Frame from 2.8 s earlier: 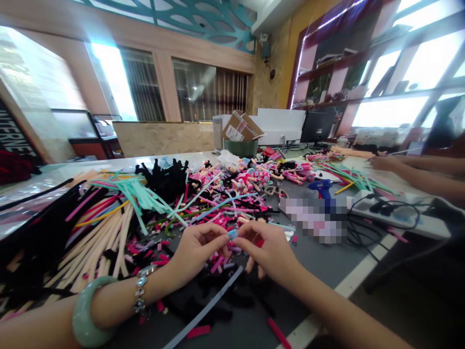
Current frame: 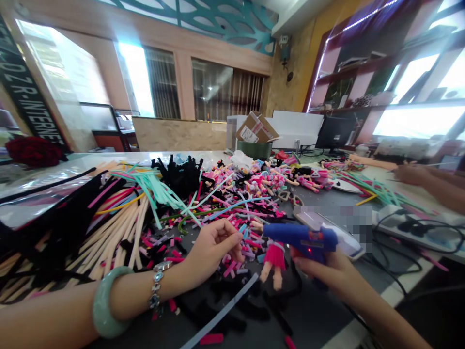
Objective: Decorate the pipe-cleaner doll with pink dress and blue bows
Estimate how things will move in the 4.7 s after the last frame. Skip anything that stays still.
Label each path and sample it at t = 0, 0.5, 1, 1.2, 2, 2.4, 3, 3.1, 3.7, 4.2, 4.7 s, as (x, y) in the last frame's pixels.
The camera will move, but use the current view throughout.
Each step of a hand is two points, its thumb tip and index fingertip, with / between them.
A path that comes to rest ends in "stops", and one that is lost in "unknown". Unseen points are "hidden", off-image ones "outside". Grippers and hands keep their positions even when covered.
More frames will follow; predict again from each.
blue hot glue gun: (305, 239) (304, 245) (303, 247) (302, 249) stops
right hand: (293, 256)/(292, 251) (291, 260)/(285, 248) (289, 260)/(282, 247) (289, 266)/(283, 259) (289, 264)/(287, 262) (289, 264)/(287, 261) (288, 263)/(286, 260) (287, 263)/(284, 259) (287, 263)/(283, 259) (289, 262)/(285, 258) (288, 262)/(282, 255)

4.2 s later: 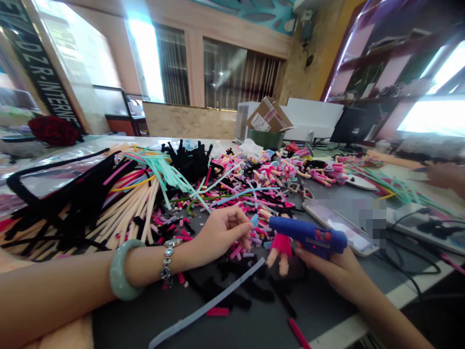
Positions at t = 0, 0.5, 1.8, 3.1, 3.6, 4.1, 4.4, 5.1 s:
blue hot glue gun: (312, 236) (313, 236) (315, 237) (314, 234) (311, 229) (361, 175) (345, 184) (348, 187)
right hand: (298, 250)/(293, 245) (296, 249)/(290, 243) (298, 252)/(294, 248) (298, 247)/(297, 248) (296, 243)/(297, 246) (344, 181)/(348, 196) (342, 186)/(341, 196) (341, 189)/(345, 187)

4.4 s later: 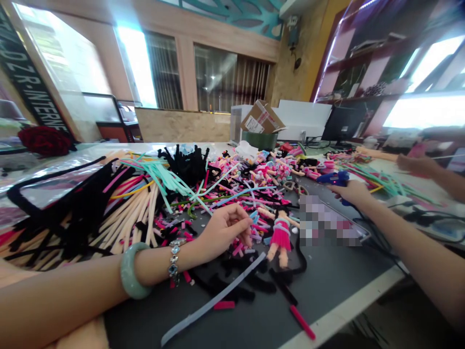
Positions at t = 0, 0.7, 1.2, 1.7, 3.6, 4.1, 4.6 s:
right hand: (333, 182)/(333, 191) (333, 185)/(337, 182) (334, 190)/(339, 190) (335, 191)/(340, 190) (333, 186)/(337, 183) (331, 192)/(335, 192) (335, 180)/(338, 176)

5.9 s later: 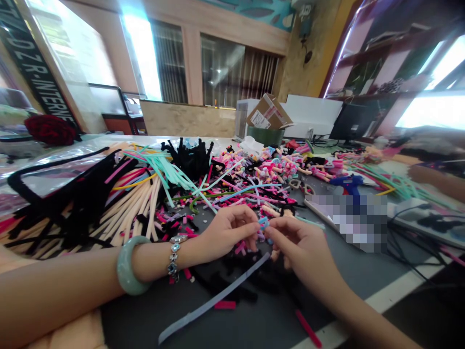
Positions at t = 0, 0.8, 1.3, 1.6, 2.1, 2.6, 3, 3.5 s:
small light blue pipe-cleaner bow: (263, 224) (264, 226) (263, 227) (264, 228) (264, 232) (265, 237) (265, 237) (268, 244)
left hand: (263, 227)/(258, 229) (264, 229)/(259, 233) (263, 232)/(261, 234) (263, 232)/(262, 235) (264, 235)/(265, 239) (266, 239)/(265, 242) (266, 241)/(264, 247) (267, 246)/(264, 254)
right hand: (265, 227)/(264, 233) (265, 225)/(265, 237) (265, 226)/(266, 238) (265, 227)/(267, 240) (266, 232)/(263, 239) (266, 235)/(269, 231) (269, 239)/(267, 232) (271, 245)/(273, 244)

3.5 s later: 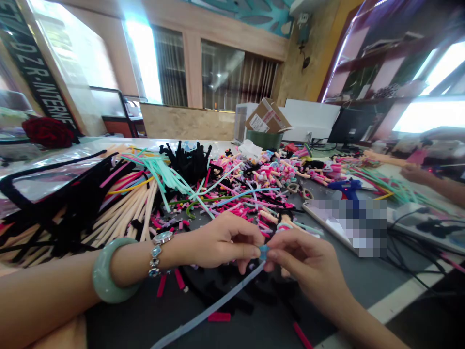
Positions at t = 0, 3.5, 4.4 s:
small light blue pipe-cleaner bow: (264, 252) (274, 257) (271, 261)
left hand: (262, 254)/(260, 262) (273, 260)/(256, 266) (270, 264)/(252, 266)

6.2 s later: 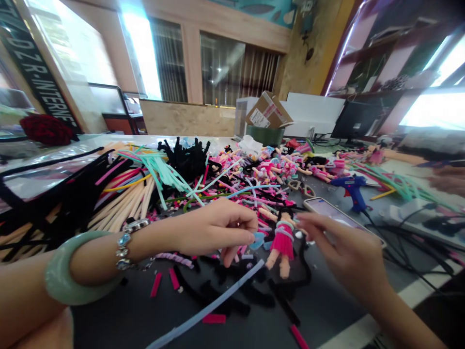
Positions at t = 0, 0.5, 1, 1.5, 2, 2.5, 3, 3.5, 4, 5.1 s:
small light blue pipe-cleaner bow: (257, 239) (264, 262) (265, 269) (264, 270) (271, 262) (271, 258) (274, 264) (272, 264) (271, 261) (267, 262)
left hand: (261, 242)/(244, 249) (269, 263)/(256, 271) (269, 271)/(255, 278) (268, 274)/(255, 278) (276, 269)/(262, 271) (275, 277)/(271, 266) (273, 276)/(270, 272) (269, 271)/(267, 270) (269, 266)/(265, 270) (262, 265)/(262, 268)
right hand: (305, 226)/(300, 228) (278, 268)/(274, 253) (277, 274)/(271, 263) (277, 276)/(271, 269) (279, 262)/(279, 276) (280, 255)/(279, 274) (281, 258)/(279, 276) (282, 259)/(272, 265) (280, 262)/(274, 265) (273, 256)/(271, 266)

